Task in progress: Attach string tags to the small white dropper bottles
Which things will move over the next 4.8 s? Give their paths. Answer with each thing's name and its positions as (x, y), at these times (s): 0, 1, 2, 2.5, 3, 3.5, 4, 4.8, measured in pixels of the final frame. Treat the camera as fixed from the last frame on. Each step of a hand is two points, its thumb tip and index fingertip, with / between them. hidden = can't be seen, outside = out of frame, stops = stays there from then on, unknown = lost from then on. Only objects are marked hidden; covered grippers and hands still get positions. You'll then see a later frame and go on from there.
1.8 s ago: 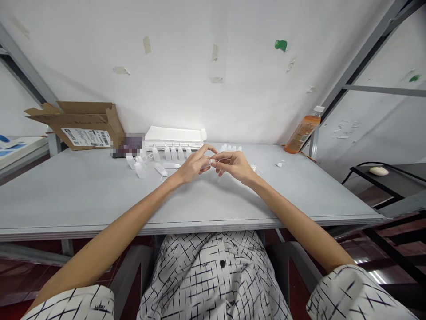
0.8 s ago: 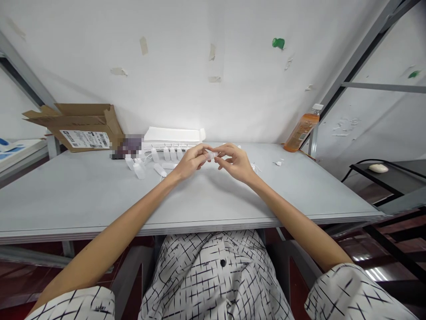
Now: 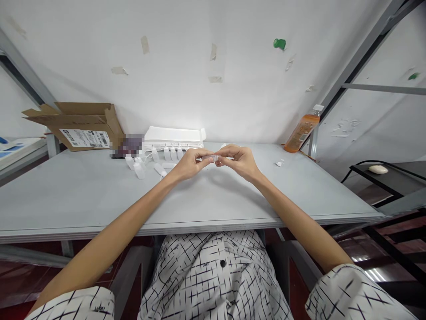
white string tag: (218, 159) (216, 162) (217, 159) (217, 157) (217, 159) (219, 156) (219, 158) (224, 168)

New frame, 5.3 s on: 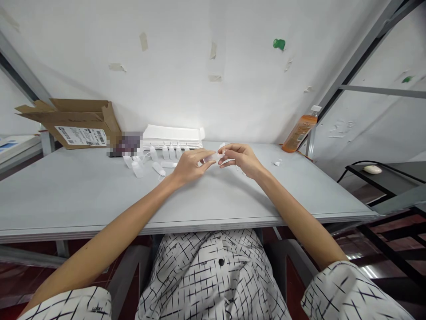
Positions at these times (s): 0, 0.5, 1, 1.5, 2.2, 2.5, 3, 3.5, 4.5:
white string tag: (222, 157) (240, 152) (247, 168) hidden hidden hidden hidden hidden hidden
white string tag: hidden (236, 163) (236, 163) (238, 162) (222, 164) (220, 162) (222, 161) (219, 162) (218, 164)
left hand: (214, 161)/(216, 156) (211, 159)/(209, 155) (207, 162)/(206, 160) (210, 165)/(208, 164) (217, 170)/(216, 170) (217, 167)/(219, 168) (218, 167)/(221, 157) (217, 168)/(218, 159) (215, 169)/(218, 165)
right hand: (223, 151)/(221, 154) (243, 148)/(241, 152) (248, 168)/(248, 167) (242, 158)/(242, 161) (222, 163)/(224, 165) (220, 165)/(218, 163) (221, 165)/(221, 161) (219, 163)/(221, 166) (217, 161)/(225, 171)

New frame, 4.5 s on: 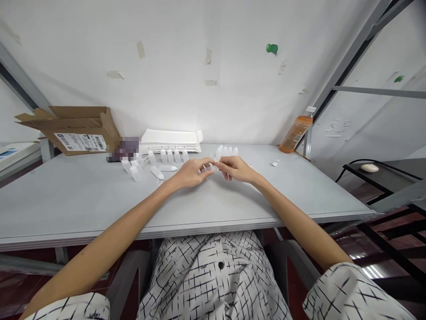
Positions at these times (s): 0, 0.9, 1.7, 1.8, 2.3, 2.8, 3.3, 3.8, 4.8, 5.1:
small white dropper bottle: (212, 167) (213, 164) (210, 164) (211, 164) (212, 165) (210, 165) (214, 163) (213, 156) (202, 160) (201, 159)
white string tag: (216, 166) (217, 163) (214, 162) (215, 163) (216, 164) (215, 164) (216, 163) (219, 156) (212, 157) (213, 156)
left hand: (213, 172)/(216, 167) (214, 167)/(218, 163) (214, 167)/(219, 163) (214, 168)/(218, 164) (214, 168)/(219, 166) (213, 168)/(218, 164) (214, 166)/(216, 166) (214, 158)/(216, 158) (208, 154)/(209, 157) (209, 152)/(209, 156)
right hand: (214, 164)/(223, 173) (216, 156)/(224, 169) (215, 160)/(222, 168) (214, 160)/(223, 170) (216, 161)/(226, 171) (216, 162)/(220, 169) (217, 159)/(224, 171) (223, 150)/(220, 152) (215, 162)/(218, 163) (219, 158)/(221, 159)

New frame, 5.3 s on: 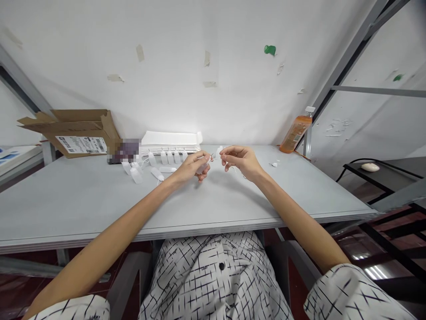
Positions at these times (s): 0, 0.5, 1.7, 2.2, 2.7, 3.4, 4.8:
left hand: (212, 156)/(211, 162) (214, 161)/(214, 163) (215, 162)/(215, 165) stops

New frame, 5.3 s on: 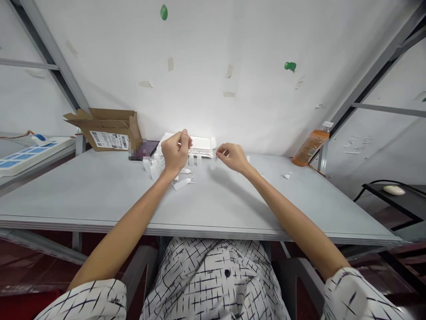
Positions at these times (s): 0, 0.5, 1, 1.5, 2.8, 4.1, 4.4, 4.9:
small white dropper bottle: (214, 162) (205, 164) (193, 163) (191, 161) (199, 158) stops
small white dropper bottle: hidden hidden (230, 159) (230, 159) (231, 163) (227, 167) (222, 166) (223, 164)
white string tag: (216, 156) (206, 158) hidden hidden hidden hidden hidden hidden
left hand: (186, 130)/(192, 144) (193, 135)/(196, 150) (187, 133)/(192, 148) (185, 133)/(190, 150) (219, 168)/(208, 178) (226, 171)/(227, 169) (223, 169)/(223, 167) (226, 165)/(226, 164)
right hand: (220, 154)/(217, 156) (208, 155)/(205, 157) (196, 155)/(192, 156) (194, 150)/(192, 153) (231, 160)/(231, 160) (230, 164)/(231, 169) (227, 154)/(234, 166) (246, 148)/(250, 158)

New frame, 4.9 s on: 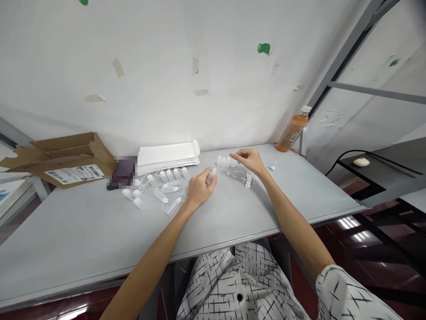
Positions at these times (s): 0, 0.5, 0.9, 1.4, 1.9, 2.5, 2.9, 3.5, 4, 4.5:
white string tag: (231, 174) (231, 174) (231, 173) (230, 174) (223, 175) (221, 177) (220, 176) (218, 177) stops
left hand: (214, 176)/(214, 173) (216, 180)/(217, 178) (217, 180)/(217, 178) (216, 180)/(216, 178) (216, 183)/(218, 183) (221, 181)/(222, 182) (221, 183)/(224, 178) (217, 184)/(222, 175) (216, 185)/(223, 177) (218, 186)/(219, 172)
right hand: (230, 155)/(236, 162) (234, 167)/(233, 167) (233, 174)/(233, 175) (234, 174)/(232, 176) (225, 175)/(223, 175) (223, 175)/(220, 178) (220, 177)/(220, 179) (218, 180)/(218, 178) (219, 180)/(218, 178) (217, 181)/(214, 181)

